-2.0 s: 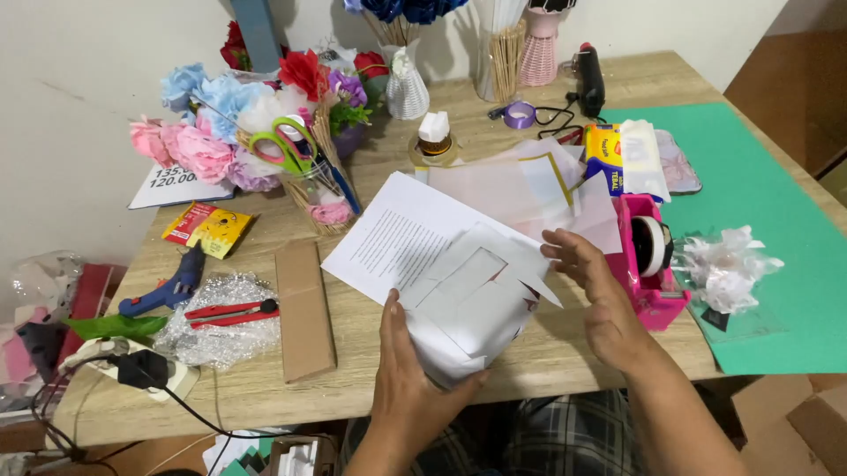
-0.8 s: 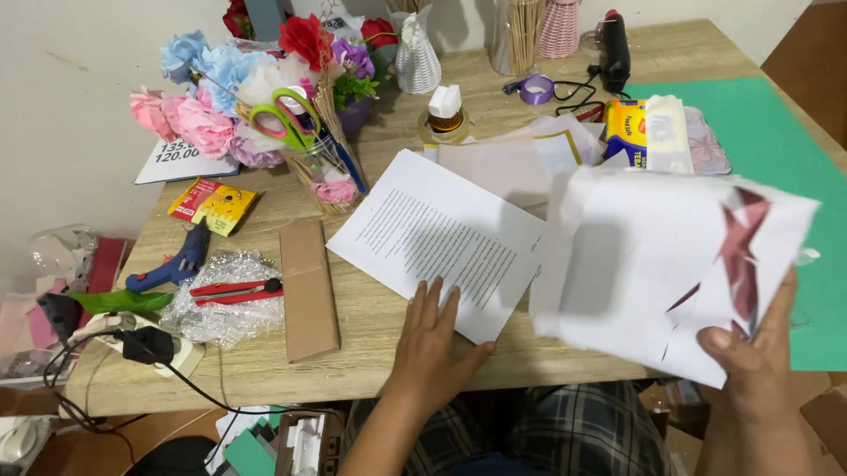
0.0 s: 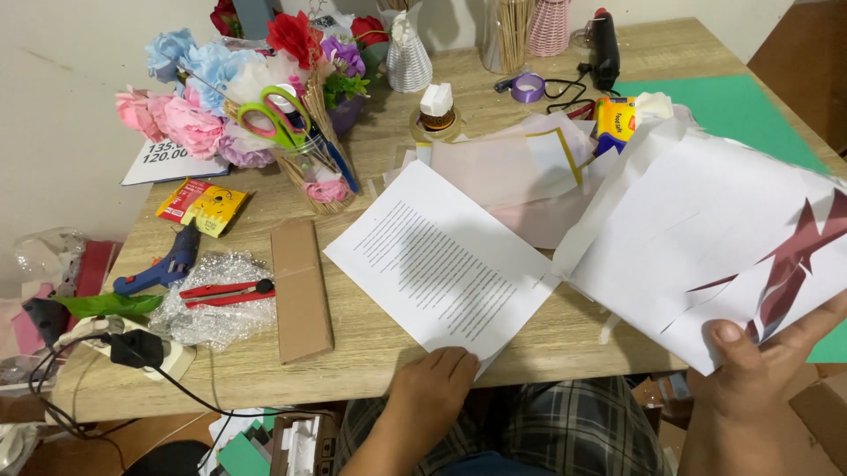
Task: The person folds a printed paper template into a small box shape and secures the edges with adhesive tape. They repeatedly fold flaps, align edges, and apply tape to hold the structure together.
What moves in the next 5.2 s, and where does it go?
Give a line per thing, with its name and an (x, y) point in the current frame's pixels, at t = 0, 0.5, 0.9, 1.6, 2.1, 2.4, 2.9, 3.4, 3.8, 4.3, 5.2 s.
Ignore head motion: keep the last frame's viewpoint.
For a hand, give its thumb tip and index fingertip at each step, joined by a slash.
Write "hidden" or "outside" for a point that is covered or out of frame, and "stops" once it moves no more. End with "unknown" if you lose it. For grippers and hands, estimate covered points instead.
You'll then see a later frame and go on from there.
white paper-wrapped box: (701, 245) (695, 233) (697, 232) (611, 209) (440, 262) (433, 269) (429, 272) (426, 277) (429, 281) (425, 273) (420, 261)
printed paper sheet: (441, 264) (436, 265) (437, 268) (433, 276) (426, 344) (434, 355) (432, 357) (436, 363) (443, 359) (453, 358) (457, 350)
stack of white printed sheets: (443, 268) (410, 190) stops
left hand: (465, 369)/(471, 365) (444, 371)/(438, 367) (437, 384)/(433, 379) (430, 390)/(426, 389) (418, 399)/(416, 391) (418, 399)/(417, 390) (413, 394)/(414, 391) (407, 397)/(408, 396) (401, 399)/(403, 403) (438, 376)/(413, 339) (428, 326)/(425, 310)
right hand: (726, 319)/outside (722, 320)/(834, 262) (723, 324)/(834, 270) (575, 312)/(737, 269) (478, 307)/(459, 322) (466, 308)/(446, 319) (474, 303)/(433, 324) (503, 321)/(433, 331) (491, 355)/(481, 344) (487, 326)/(481, 327) (481, 307)/(479, 305)

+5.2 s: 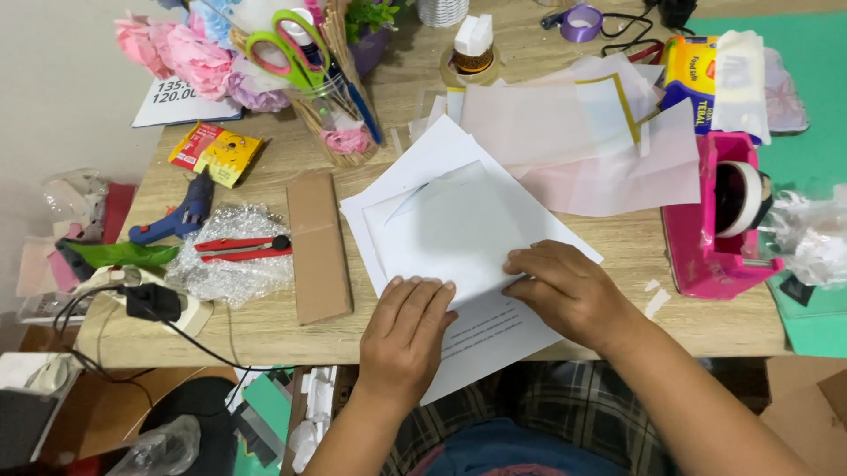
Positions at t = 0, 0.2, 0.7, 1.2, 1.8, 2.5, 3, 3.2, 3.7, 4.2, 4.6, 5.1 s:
right hand: (511, 285)/(510, 283) (566, 293)/(588, 274) (762, 242)/(742, 255) (751, 243)/(746, 250) (774, 266)/(764, 273) (748, 274)/(734, 287) (753, 265)/(758, 301) (753, 265)/(752, 290) (669, 300)/(653, 308) (514, 324)/(511, 324) (495, 324)/(495, 299) (495, 295)/(503, 280)

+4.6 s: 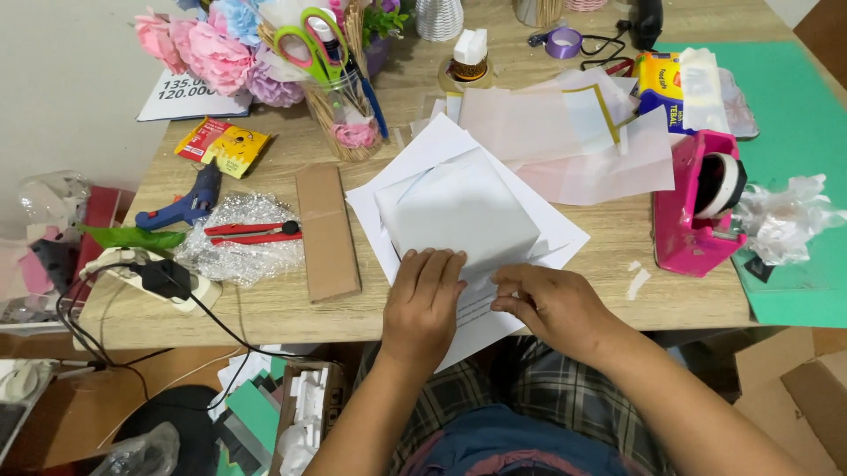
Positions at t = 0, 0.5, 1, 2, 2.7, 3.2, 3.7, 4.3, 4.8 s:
printed paper sheet: (479, 308) (485, 308) (489, 304) (502, 301) (499, 296) (502, 296) (503, 298) (489, 308) (459, 328)
left hand: (465, 276)/(459, 253) (463, 276)/(459, 252) (462, 277)/(460, 253) (465, 279)/(462, 260) (464, 275)/(461, 258) (464, 277)/(461, 257) (466, 276)/(463, 257) (465, 289)/(462, 254) (445, 293)/(452, 258)
right hand: (498, 299)/(497, 276) (497, 274)/(504, 261) (504, 262)/(531, 246) (739, 215)/(724, 253) (768, 213)/(754, 234) (734, 244)/(719, 263) (723, 246)/(720, 264) (514, 300)/(503, 298) (460, 305)/(447, 276)

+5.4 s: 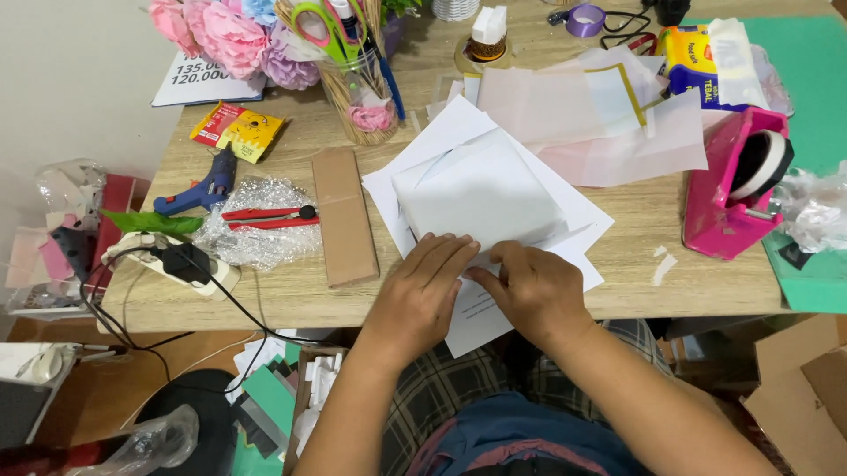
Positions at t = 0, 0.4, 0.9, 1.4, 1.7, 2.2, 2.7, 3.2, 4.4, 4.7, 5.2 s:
white paper-wrapped box: (476, 194) (478, 197) (480, 205) (490, 212) (497, 218) (500, 226) (484, 212) (492, 217) (464, 235) stops
printed paper sheet: (479, 312) (496, 299) (513, 297) (515, 298) (513, 304) (500, 315) (508, 299) (517, 298) (486, 325) (502, 321) (509, 318)
left hand: (463, 275)/(477, 243) (465, 281)/(476, 249) (420, 228)/(382, 200) (457, 242)/(404, 195) (464, 262)/(409, 208) (483, 296)/(427, 238) (415, 257)/(384, 211) (494, 363)/(417, 250) (502, 305)/(379, 265) (500, 297)/(377, 280) (498, 305)/(396, 281)
right hand: (478, 268)/(497, 255) (512, 261)/(539, 243) (548, 202)/(556, 180) (552, 234)/(560, 180) (551, 244)/(565, 183) (473, 302)/(536, 167) (569, 222)/(564, 159) (639, 227)/(578, 189) (533, 223)/(546, 191) (533, 212)/(543, 197) (538, 201)/(530, 209)

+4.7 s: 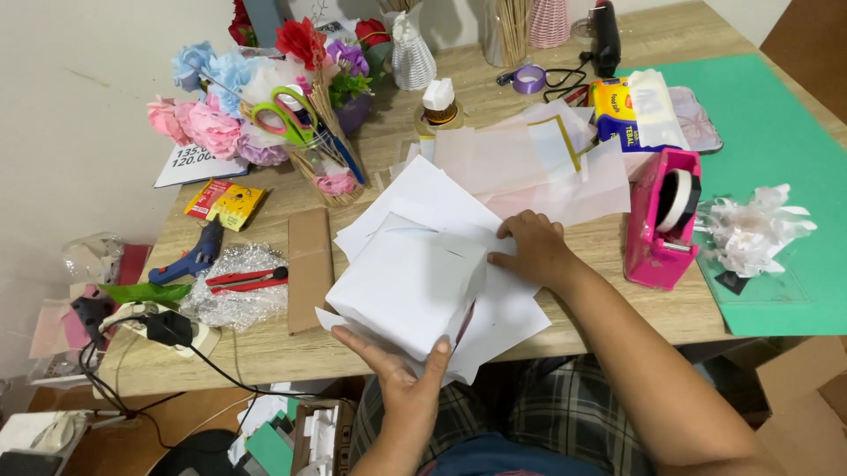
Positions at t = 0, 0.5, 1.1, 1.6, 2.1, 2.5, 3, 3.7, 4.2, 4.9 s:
white paper-wrapped box: (408, 284) (411, 290) (487, 267) (467, 266) (456, 263) (449, 280) (451, 282) (432, 268) (429, 265) (429, 262)
printed paper sheet: (450, 364) (459, 360) (511, 353) (489, 338) (500, 335) (482, 365) (477, 362) (444, 329) (440, 322) (429, 313)
left hand: (444, 341)/(334, 332) (438, 349)/(356, 332) (476, 327)/(403, 262) (454, 289)/(438, 231) (461, 323)/(476, 266) (463, 337)/(479, 284) (462, 341)/(476, 285) (436, 352)/(436, 348) (424, 333)/(426, 335) (398, 344)/(389, 349)
right hand: (491, 256)/(501, 240) (481, 248)/(476, 255) (585, 293)/(581, 294) (512, 357)/(505, 324) (521, 339)/(520, 337) (507, 395)/(489, 391) (498, 376)/(485, 381) (466, 324)/(457, 326) (455, 321)/(449, 322) (464, 312)/(465, 311)

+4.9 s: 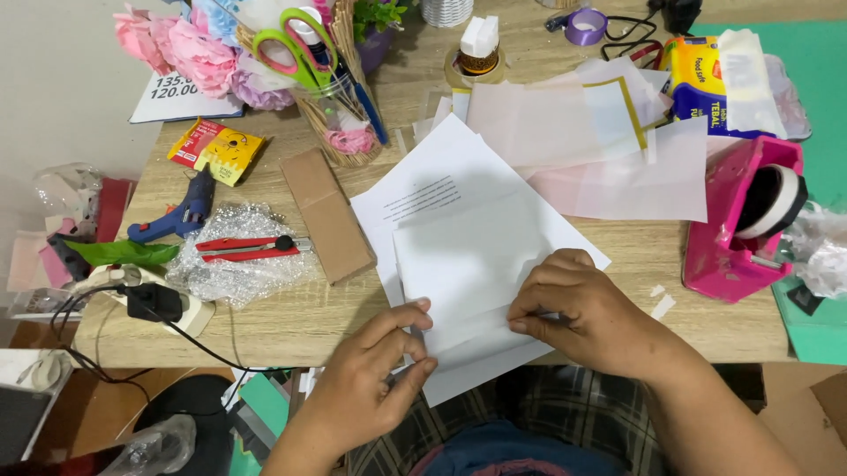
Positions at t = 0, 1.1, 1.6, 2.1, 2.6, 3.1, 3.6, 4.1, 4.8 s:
white paper-wrapped box: (471, 262) (464, 270) (464, 264) (465, 263) (467, 265) (465, 263) (466, 268) (458, 274) (469, 281)
printed paper sheet: (468, 324) (519, 331) (519, 328) (518, 328) (523, 331) (521, 330) (520, 332) (463, 333) (482, 333)
pink tape dispenser: (744, 219) (744, 219) (744, 219) (732, 212) (733, 206) (732, 204) (741, 213) stops
left hand: (430, 360)/(419, 366) (517, 353)/(508, 336) (514, 351)/(507, 336) (516, 352)/(507, 337) (517, 354)/(509, 336) (516, 356)/(508, 338) (514, 359)/(512, 339) (518, 383)/(507, 341) (508, 364)/(506, 353)
right hand: (509, 325)/(511, 325) (801, 244)/(810, 238) (763, 242)/(760, 262) (775, 239)/(764, 253) (747, 250)/(731, 280) (728, 247)/(721, 263) (634, 265)/(621, 269) (535, 367)/(537, 362) (532, 366)/(539, 366)

